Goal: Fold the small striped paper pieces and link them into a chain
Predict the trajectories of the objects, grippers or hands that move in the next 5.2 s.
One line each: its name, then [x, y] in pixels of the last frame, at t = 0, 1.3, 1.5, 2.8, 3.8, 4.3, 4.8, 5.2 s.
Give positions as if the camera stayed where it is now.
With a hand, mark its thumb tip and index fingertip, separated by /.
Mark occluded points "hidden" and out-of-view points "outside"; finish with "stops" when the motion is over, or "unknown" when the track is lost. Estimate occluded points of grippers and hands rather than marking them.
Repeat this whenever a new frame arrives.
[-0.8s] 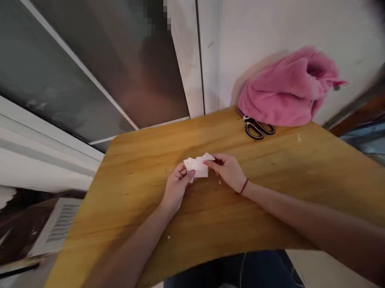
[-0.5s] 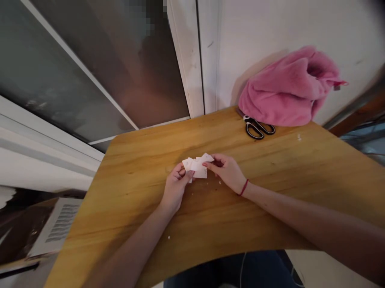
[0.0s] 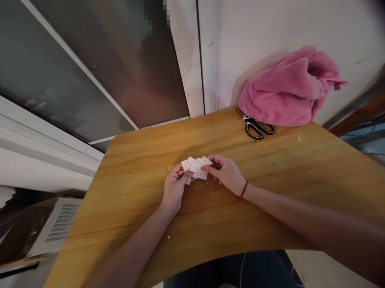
left hand: [194, 170]/[192, 161] [192, 168]/[190, 162] [191, 168]/[188, 164] [194, 168]/[188, 155] [195, 171]/[193, 169] [195, 170]/[194, 171] [192, 171]/[193, 173] [188, 169]/[190, 170]
right hand: [203, 167]/[203, 162] [208, 159]/[208, 155] [209, 157]/[210, 155] [206, 170]/[202, 163] [200, 167]/[200, 165] [199, 171]/[198, 169] [200, 168]/[200, 170] [201, 168]/[201, 170]

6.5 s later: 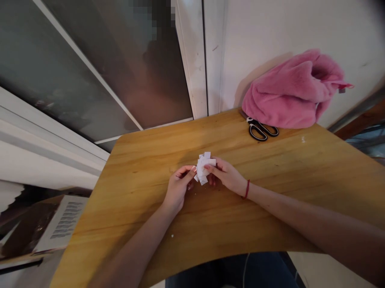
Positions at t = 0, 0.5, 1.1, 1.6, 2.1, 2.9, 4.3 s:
bunch of small white paper pieces: [205, 168] [203, 169] [206, 165] [205, 167] [202, 173] [201, 177] [201, 170]
left hand: [196, 169]/[198, 171] [196, 170]/[200, 168] [199, 171]/[205, 167] [199, 172]/[202, 168] [196, 169]/[195, 173] [194, 170]/[193, 170] [193, 168]/[191, 170]
right hand: [205, 166]/[203, 166] [204, 168]/[203, 167] [206, 164]/[206, 163] [206, 166]/[205, 163] [202, 173]/[201, 172] [201, 177]/[201, 178] [203, 169]/[206, 164]

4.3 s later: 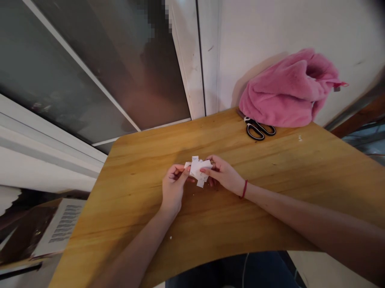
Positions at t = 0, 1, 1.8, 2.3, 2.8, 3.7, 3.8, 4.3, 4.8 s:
left hand: [190, 169]/[189, 171] [195, 172]/[197, 173] [199, 176]/[200, 176] [192, 170]/[190, 171] [181, 164]/[182, 164] [199, 174]/[199, 168] [198, 173]/[199, 170] [203, 176]/[202, 169] [198, 174]/[199, 175]
right hand: [201, 170]/[204, 165] [203, 167]/[203, 167] [203, 168]/[200, 169] [199, 177]/[200, 175] [200, 175]/[202, 174] [202, 171]/[202, 163] [201, 172]/[202, 162] [203, 169]/[203, 163] [208, 161]/[210, 162]

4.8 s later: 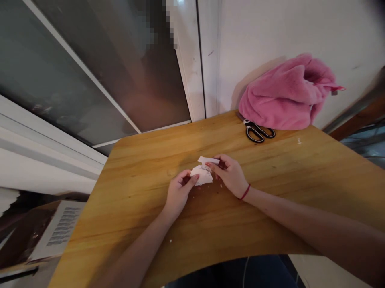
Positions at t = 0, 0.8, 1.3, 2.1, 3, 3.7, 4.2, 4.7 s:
bunch of small white paper pieces: [203, 171] [202, 175] [197, 170] [201, 173] [194, 169] [195, 172] stops
left hand: [198, 176]/[200, 178] [198, 176]/[193, 174] [193, 173]/[186, 170] [196, 175]/[197, 171] [191, 172]/[188, 168] [196, 175]/[198, 168] stops
right hand: [208, 163]/[210, 164] [206, 174]/[203, 173] [208, 165]/[207, 179] [204, 173]/[202, 169] [203, 176]/[201, 176] [201, 174]/[205, 179] [200, 175]/[206, 183] [202, 175]/[207, 183]

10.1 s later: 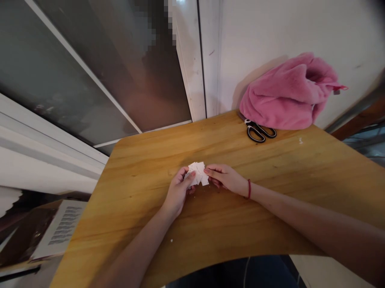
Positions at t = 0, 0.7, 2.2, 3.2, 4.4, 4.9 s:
bunch of small white paper pieces: [198, 173] [194, 174] [193, 171] [180, 168] [198, 171] [198, 172]
small white paper piece: hidden hidden [192, 185] [200, 195] [202, 180] hidden
left hand: [196, 172]/[195, 174] [197, 172]/[196, 171] [193, 171]/[195, 170] [180, 166]/[178, 164] [199, 179]/[197, 164] [201, 180]/[196, 163]
right hand: [204, 170]/[212, 180] [201, 180]/[206, 184] [202, 180]/[206, 185] [201, 201]/[199, 190] [203, 176]/[206, 173] [202, 176]/[208, 167]

